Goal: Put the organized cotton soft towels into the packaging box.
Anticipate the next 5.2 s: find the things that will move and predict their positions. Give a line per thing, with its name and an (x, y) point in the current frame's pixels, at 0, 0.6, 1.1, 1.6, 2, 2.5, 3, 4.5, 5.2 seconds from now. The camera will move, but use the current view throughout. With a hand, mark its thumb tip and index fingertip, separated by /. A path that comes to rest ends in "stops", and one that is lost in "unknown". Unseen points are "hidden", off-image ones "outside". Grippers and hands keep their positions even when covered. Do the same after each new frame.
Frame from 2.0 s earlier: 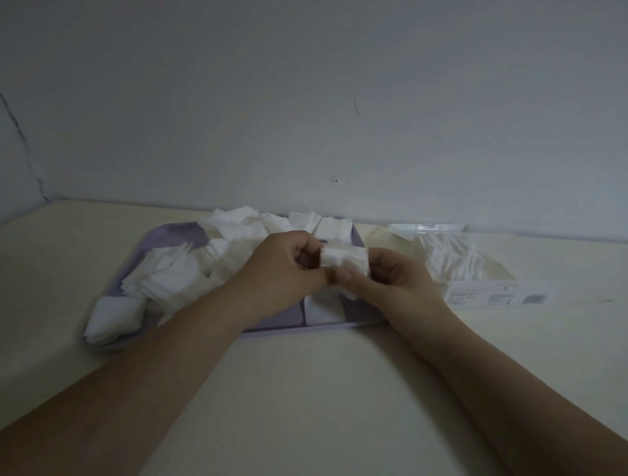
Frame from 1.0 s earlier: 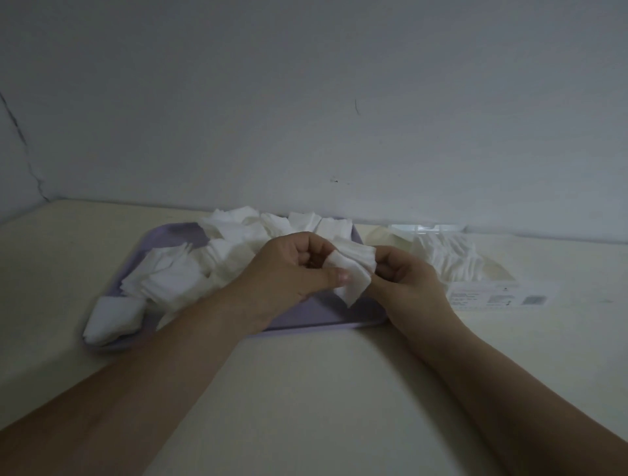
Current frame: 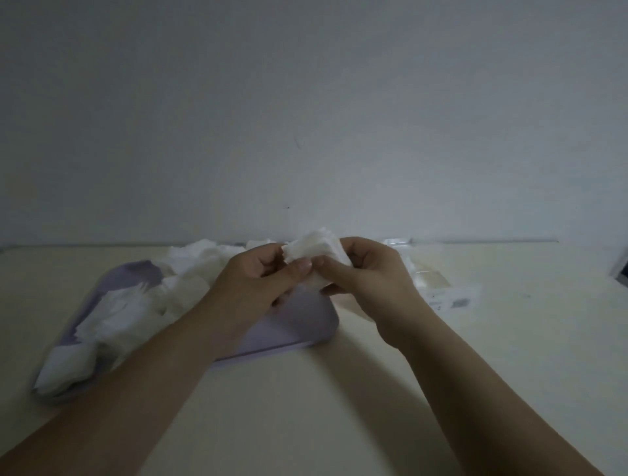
stack of white cotton pads: (317, 255) (409, 268) (403, 272) hidden hidden hidden hidden hidden hidden
loose pile of white cotton pads: (152, 299) (152, 299) (152, 299) (152, 299) (163, 303) (249, 279) (236, 283) stops
stack of white cotton pads: hidden hidden hidden hidden hidden hidden (254, 344) (281, 305) (313, 286)
left hand: (309, 262)/(307, 266) (390, 280)/(391, 279) (393, 277)/(388, 280) (270, 308)/(262, 280) (182, 330)/(154, 293) (276, 301)/(259, 274) (175, 329)/(179, 301) (269, 300)/(267, 292) (269, 318)/(260, 321)
right hand: (320, 262)/(320, 257) (438, 264)/(440, 255) (437, 273)/(434, 279) (276, 316)/(270, 290) (248, 335)/(265, 349) (282, 314)/(302, 322) (230, 375)/(247, 342) (297, 291)/(285, 294) (321, 280)/(323, 278)

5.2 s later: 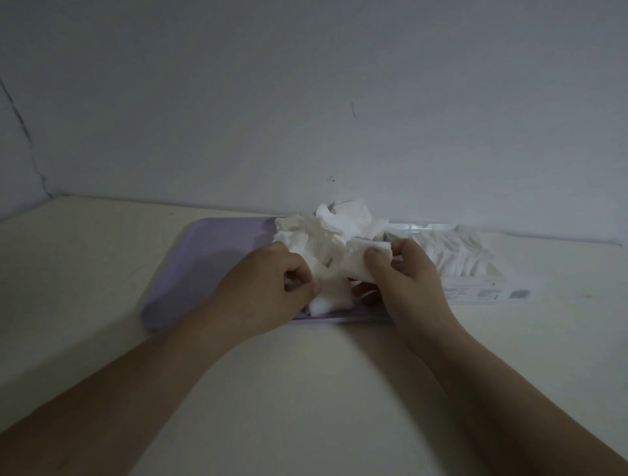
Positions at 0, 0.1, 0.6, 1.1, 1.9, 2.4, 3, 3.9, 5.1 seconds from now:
stack of white cotton pads: (363, 259) (361, 261) (362, 261) (359, 260) (335, 275) (339, 267) (352, 262) (336, 279) (330, 275)
left hand: (316, 287)/(307, 289) (319, 282)/(298, 285) (332, 280)/(293, 297) (313, 270)/(303, 274) (320, 276)/(320, 265) (331, 280)/(332, 262) (310, 279)/(307, 269) (328, 295)/(327, 268) (329, 296)/(314, 269)
right hand: (373, 253)/(374, 253) (371, 255)/(372, 254) (368, 252)/(373, 251) (365, 254)/(365, 250) (347, 260)/(329, 262) (343, 277)/(335, 256) (345, 263)/(350, 255) (343, 268)/(342, 268) (351, 288)/(338, 251)

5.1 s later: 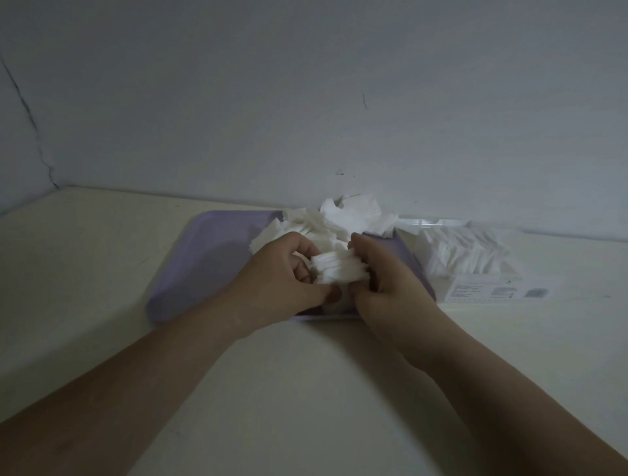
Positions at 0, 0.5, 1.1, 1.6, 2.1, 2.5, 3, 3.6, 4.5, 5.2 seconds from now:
stack of white cotton pads: (339, 270) (347, 274) (370, 261) (380, 245) (362, 259) (382, 246) (346, 266) (347, 274) (345, 269) (344, 267)
left hand: (338, 291)/(322, 263) (301, 254)/(301, 235) (315, 286)/(330, 275) (316, 266)/(322, 251) (330, 278)/(303, 279) (317, 271)/(319, 243) (328, 285)/(331, 261) (335, 282)/(330, 268) (340, 298)/(344, 266) (343, 273)/(342, 253)
right hand: (361, 284)/(347, 245) (348, 282)/(352, 249) (379, 264)/(378, 241) (383, 247)/(390, 223) (361, 260)/(367, 232) (383, 251)/(397, 224) (356, 282)/(359, 243) (339, 292)/(353, 240) (351, 302)/(348, 230) (341, 287)/(354, 224)

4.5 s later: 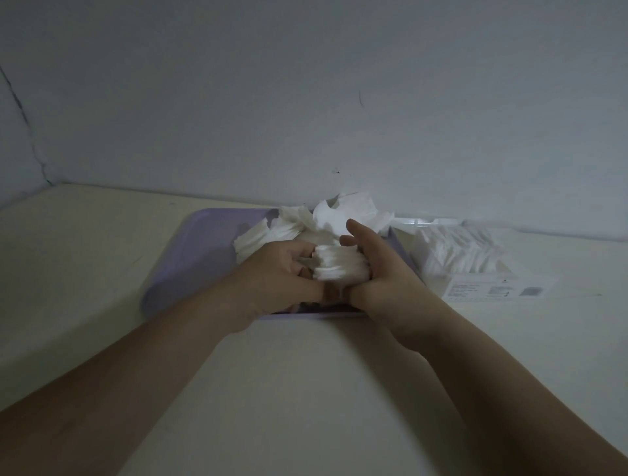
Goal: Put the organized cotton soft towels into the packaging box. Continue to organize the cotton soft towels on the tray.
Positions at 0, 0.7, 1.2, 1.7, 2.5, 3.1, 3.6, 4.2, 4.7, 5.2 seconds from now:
stack of white cotton pads: (341, 267) (339, 265) (367, 243) (541, 207) (515, 240) (501, 247) (491, 252) hidden hidden hidden
left hand: (335, 296)/(340, 264) (338, 271)/(338, 252) (361, 253)/(348, 232) (471, 220)/(474, 210) (491, 255)/(501, 256) (498, 253)/(491, 254) (491, 257)/(473, 270) (398, 258)/(408, 255) (287, 261)/(291, 241) (293, 265)/(291, 251)
right hand: (346, 300)/(344, 228) (336, 285)/(350, 222) (364, 262)/(368, 220) (538, 211)/(545, 205) (523, 249)/(523, 228) (510, 235)/(513, 237) (491, 249)/(517, 271) (437, 219)/(432, 230) (349, 268)/(350, 235) (306, 231)/(315, 223)

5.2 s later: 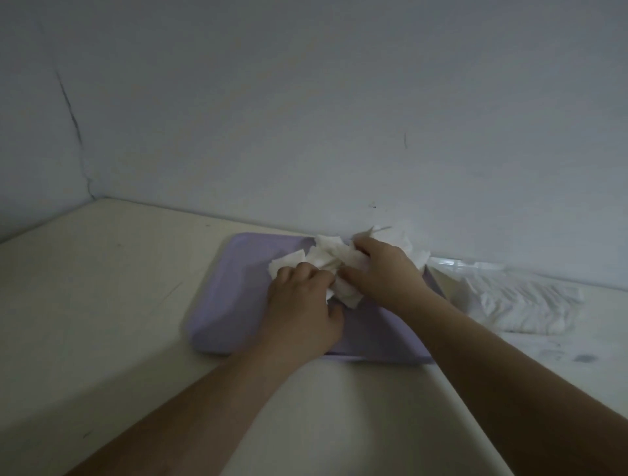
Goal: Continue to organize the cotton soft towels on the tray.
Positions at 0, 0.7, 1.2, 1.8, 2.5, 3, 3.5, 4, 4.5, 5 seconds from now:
stack of white cotton pads: (347, 285) (391, 305) (384, 306) (387, 320) (386, 316) (385, 314) (382, 304) stops
left hand: (334, 305)/(330, 289) (374, 310)/(377, 281) (369, 306)/(372, 287) (381, 326)/(375, 308) (379, 317)/(359, 301) (366, 295)/(370, 303) (350, 281)/(356, 288) (364, 290)/(366, 307) (364, 286)/(371, 298) (388, 328)/(369, 324)
right hand: (345, 269)/(353, 261) (384, 309)/(383, 299) (400, 306)/(393, 301) (407, 305)/(401, 302) (391, 327)/(387, 306) (392, 322)/(391, 299) (396, 314)/(399, 295) (401, 306)/(393, 299) (396, 314)/(388, 303) (398, 323)/(392, 282)

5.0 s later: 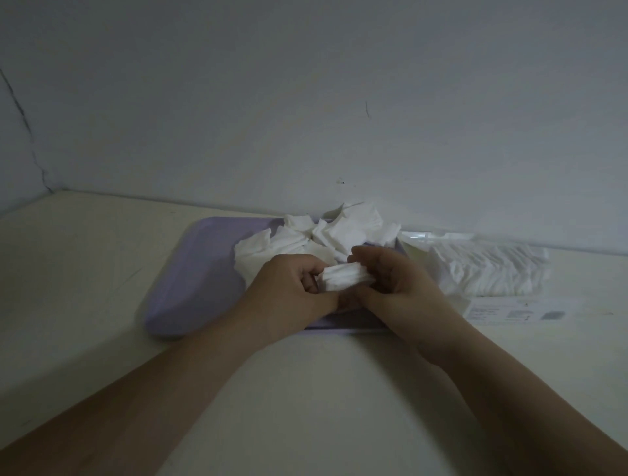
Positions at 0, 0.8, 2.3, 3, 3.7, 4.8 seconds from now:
stack of white cotton pads: (344, 278) (341, 279) (358, 264) (344, 271) (337, 271) (344, 263)
left hand: (350, 296)/(331, 294) (329, 287)/(337, 282) (307, 269)/(314, 246) (323, 271)/(322, 255) (323, 261)/(325, 256) (313, 257)/(311, 252)
right hand: (362, 292)/(355, 252) (348, 288)/(334, 262) (355, 263)/(359, 253) (348, 272)/(346, 261) (342, 291)/(337, 250) (352, 276)/(354, 245)

